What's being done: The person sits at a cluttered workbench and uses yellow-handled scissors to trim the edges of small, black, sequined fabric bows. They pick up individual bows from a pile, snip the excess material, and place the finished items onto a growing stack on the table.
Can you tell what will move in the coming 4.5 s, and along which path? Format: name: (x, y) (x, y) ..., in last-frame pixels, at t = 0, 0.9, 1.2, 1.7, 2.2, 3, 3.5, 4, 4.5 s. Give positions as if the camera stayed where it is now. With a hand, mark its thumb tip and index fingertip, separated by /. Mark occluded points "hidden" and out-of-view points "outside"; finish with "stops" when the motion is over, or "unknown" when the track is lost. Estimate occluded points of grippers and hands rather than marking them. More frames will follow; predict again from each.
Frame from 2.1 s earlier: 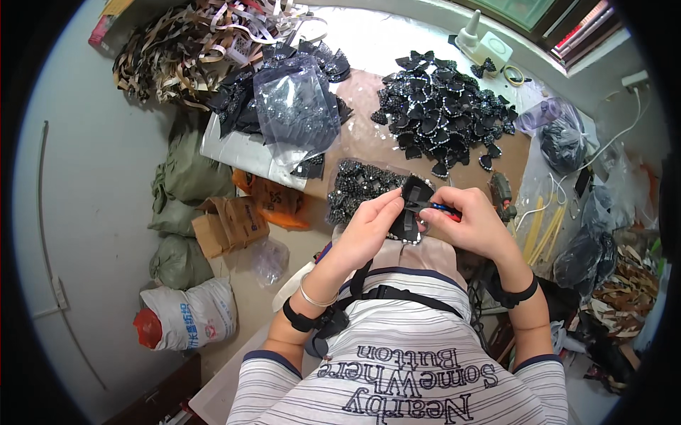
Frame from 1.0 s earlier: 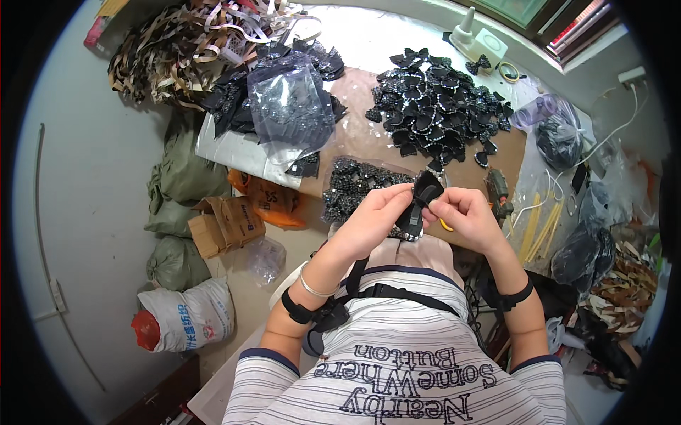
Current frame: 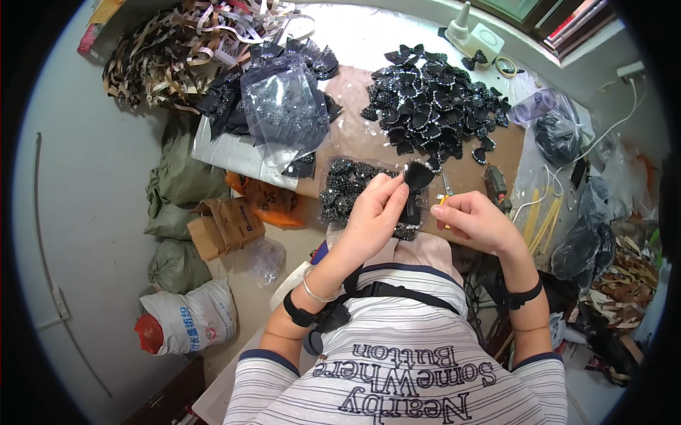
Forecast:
red-handled thread snips: hidden (445, 221) (461, 200) (459, 210) (439, 219) (427, 200) (435, 205) (442, 215) (440, 213)
black sequined bow: (413, 193) (427, 204) (445, 123) hidden hidden hidden hidden hidden hidden
black sequined bow: hidden hidden hidden hidden (377, 184) (402, 198) (401, 199) (415, 208) (413, 209)
left hand: (406, 188)/(409, 187) (415, 188)/(431, 203) (431, 109)/(444, 124) (384, 185)/(370, 178) (385, 190)/(371, 175) (388, 195)/(414, 197) (389, 199)/(410, 202) (401, 207)/(421, 218) (396, 206)/(419, 216)
right hand: (434, 210)/(441, 231) (440, 202)/(443, 232) (464, 185)/(457, 211) (465, 196)/(453, 217) (433, 196)/(427, 216) (416, 208)/(429, 199) (423, 213)/(439, 206) (425, 224)/(438, 212) (425, 222)/(435, 216)

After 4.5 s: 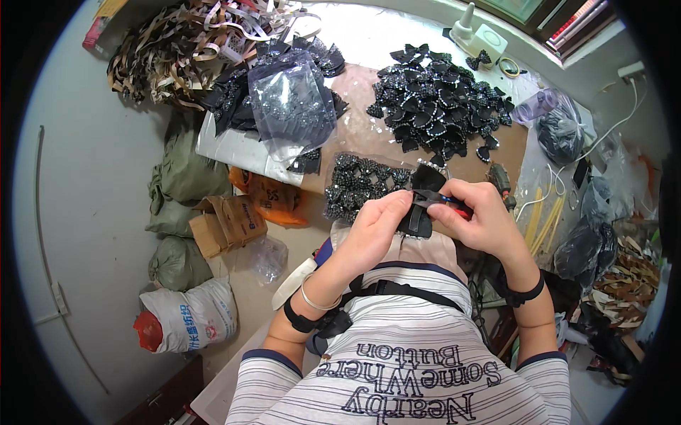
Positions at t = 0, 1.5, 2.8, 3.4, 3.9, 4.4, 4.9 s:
red-handled thread snips: (449, 203) (461, 220) (476, 212) (431, 204) (441, 208) (452, 215) (456, 216)
black sequined bow: hidden hidden hidden (399, 202) (410, 203) (420, 213) (418, 198)
left hand: (406, 196)/(428, 206) (415, 185)/(435, 199) (393, 213)/(388, 200) (402, 215)/(403, 188) (396, 201)/(404, 188) (409, 213)/(426, 198) (409, 201)/(424, 180)
right hand: (434, 212)/(444, 206) (448, 198)/(450, 227) (482, 200)/(467, 218) (420, 213)/(431, 208) (427, 214)/(442, 213) (435, 218)/(442, 219) (445, 212)/(448, 228)

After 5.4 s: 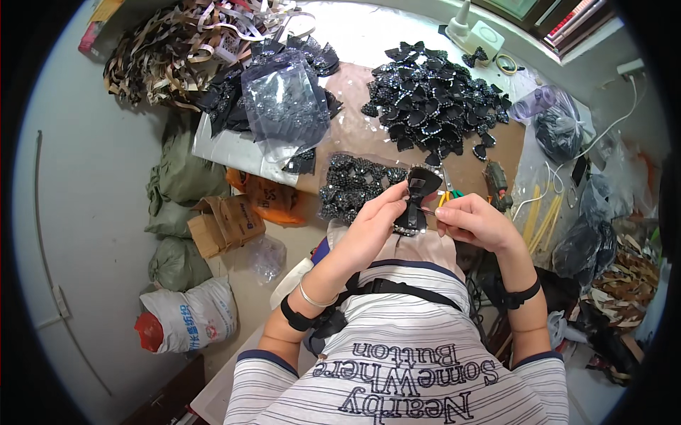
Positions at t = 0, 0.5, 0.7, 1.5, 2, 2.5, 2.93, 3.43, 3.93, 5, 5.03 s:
red-handled thread snips: (453, 219) (457, 221) (454, 221) (487, 191) (477, 197) (475, 198) (471, 204) (476, 195) hidden (445, 203) (445, 203)
black sequined bow: (417, 199) (418, 199) (422, 203) (477, 169) (471, 179) (462, 175) (457, 177) hidden hidden hidden hidden
black sequined bow: hidden hidden hidden hidden hidden hidden hidden hidden (373, 193) (408, 199) (409, 200)
left hand: (403, 204)/(423, 184) (407, 203)/(423, 186) (407, 207)/(419, 188) (464, 168)/(477, 154) (453, 173)/(472, 152) (444, 169)/(462, 149) (442, 172)/(456, 160) (406, 148)/(398, 152) (370, 198)/(368, 178) (402, 207)/(420, 196) (402, 207)/(420, 196)
right hand: (438, 212)/(443, 235) (439, 207)/(442, 229) (438, 206)/(441, 230) (488, 172)/(479, 202) (482, 178)/(472, 211) (472, 177)/(470, 208) (471, 185)/(470, 213) (483, 185)/(472, 206) (448, 195)/(443, 213) (430, 209)/(445, 203) (431, 209)/(445, 203)

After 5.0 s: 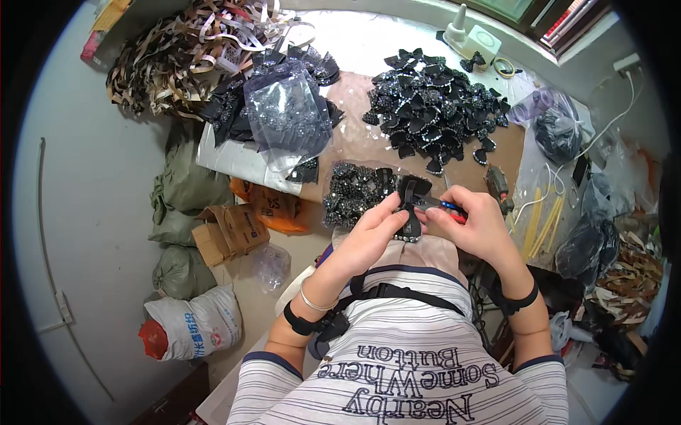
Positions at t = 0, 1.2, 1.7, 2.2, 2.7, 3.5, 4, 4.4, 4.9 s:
red-handled thread snips: (446, 208) (445, 216) (448, 222) (450, 228) (452, 234) hidden hidden (454, 220) (452, 217)
black sequined bow: (411, 206) (416, 215) (415, 208) (419, 209) (419, 214) (418, 209) (431, 199) (427, 198) (425, 194)
left hand: (404, 214)/(421, 203) (395, 184)/(430, 194) (395, 179)/(426, 177) (399, 186)/(427, 196) (398, 190)/(423, 197) (397, 182)/(430, 187) (414, 172)/(442, 174) (414, 174)/(443, 185) (411, 168)/(439, 166)
right hand: (432, 215)/(446, 208) (430, 225)/(440, 220) (444, 218)/(452, 238) (438, 223)/(449, 244) (437, 217)/(445, 245) (428, 208)/(441, 233) (443, 205)/(449, 227) (444, 203)/(448, 230) (440, 199)/(441, 227)

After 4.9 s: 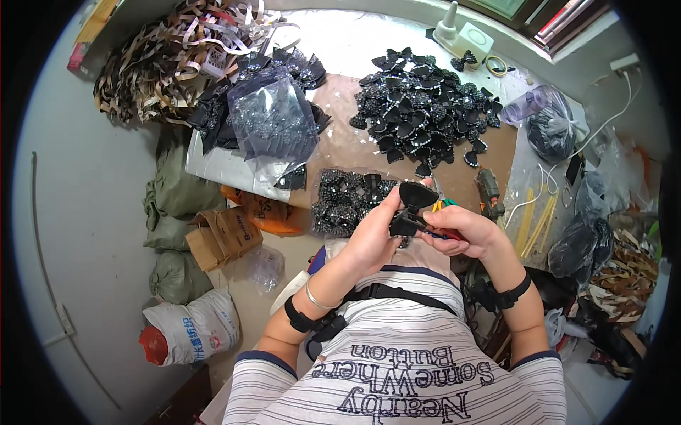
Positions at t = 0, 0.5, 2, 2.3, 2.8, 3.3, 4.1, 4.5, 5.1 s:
red-handled thread snips: (438, 232) (423, 195) (430, 226) (433, 213) (437, 210) (440, 207) (442, 225) (454, 226) hidden
black sequined bow: (411, 209) (401, 198) (410, 220) (412, 206) (418, 204) (421, 200) (422, 212) (403, 201) (381, 207)
left hand: (396, 185)/(426, 180) (377, 181)/(411, 173) (394, 206)/(422, 207) (401, 195)/(421, 197) (408, 193)/(428, 194) (411, 188)/(428, 192) (408, 192)/(435, 198) (383, 184)/(409, 193) (369, 190)/(403, 190)
right hand: (427, 213)/(427, 241) (411, 211)/(406, 213) (421, 233)/(434, 220) (425, 217)/(435, 212) (426, 215)/(438, 203) (430, 212)/(438, 207) (434, 232)/(451, 213) (443, 231)/(452, 216) (445, 219)/(452, 210)

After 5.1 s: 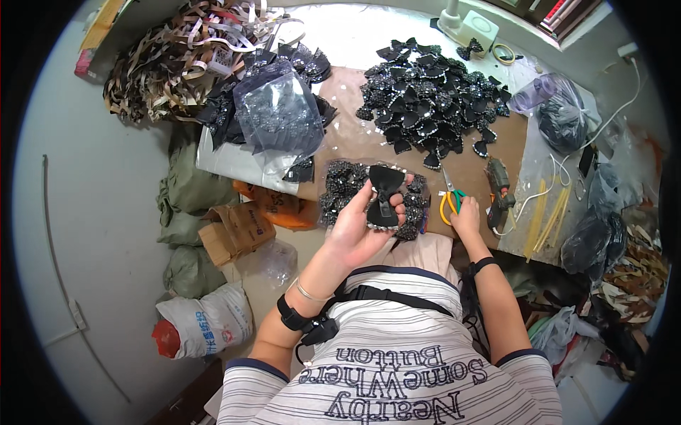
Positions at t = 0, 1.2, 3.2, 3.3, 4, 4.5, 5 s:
yellow and green handled scissors: (451, 198) (449, 205) (478, 201) (479, 202) (477, 219) (483, 220) (499, 173)
black sequined bow: (384, 197) (399, 198) (416, 124) (411, 121) hidden hidden hidden
black sequined bow: hidden hidden hidden hidden (385, 97) (408, 118) (446, 181)
left hand: (371, 179)/(407, 179) (384, 181)/(415, 173) (406, 124)/(417, 125) (403, 116)/(411, 114) (376, 82)/(386, 88) (404, 100)/(415, 110) (445, 165)/(450, 140)
right hand: (456, 212)/(463, 202) (467, 218)/(476, 201) (462, 208)/(459, 210) (466, 207)/(462, 210) (465, 224)/(464, 229) (464, 222)/(469, 220) (453, 178)/(477, 168)

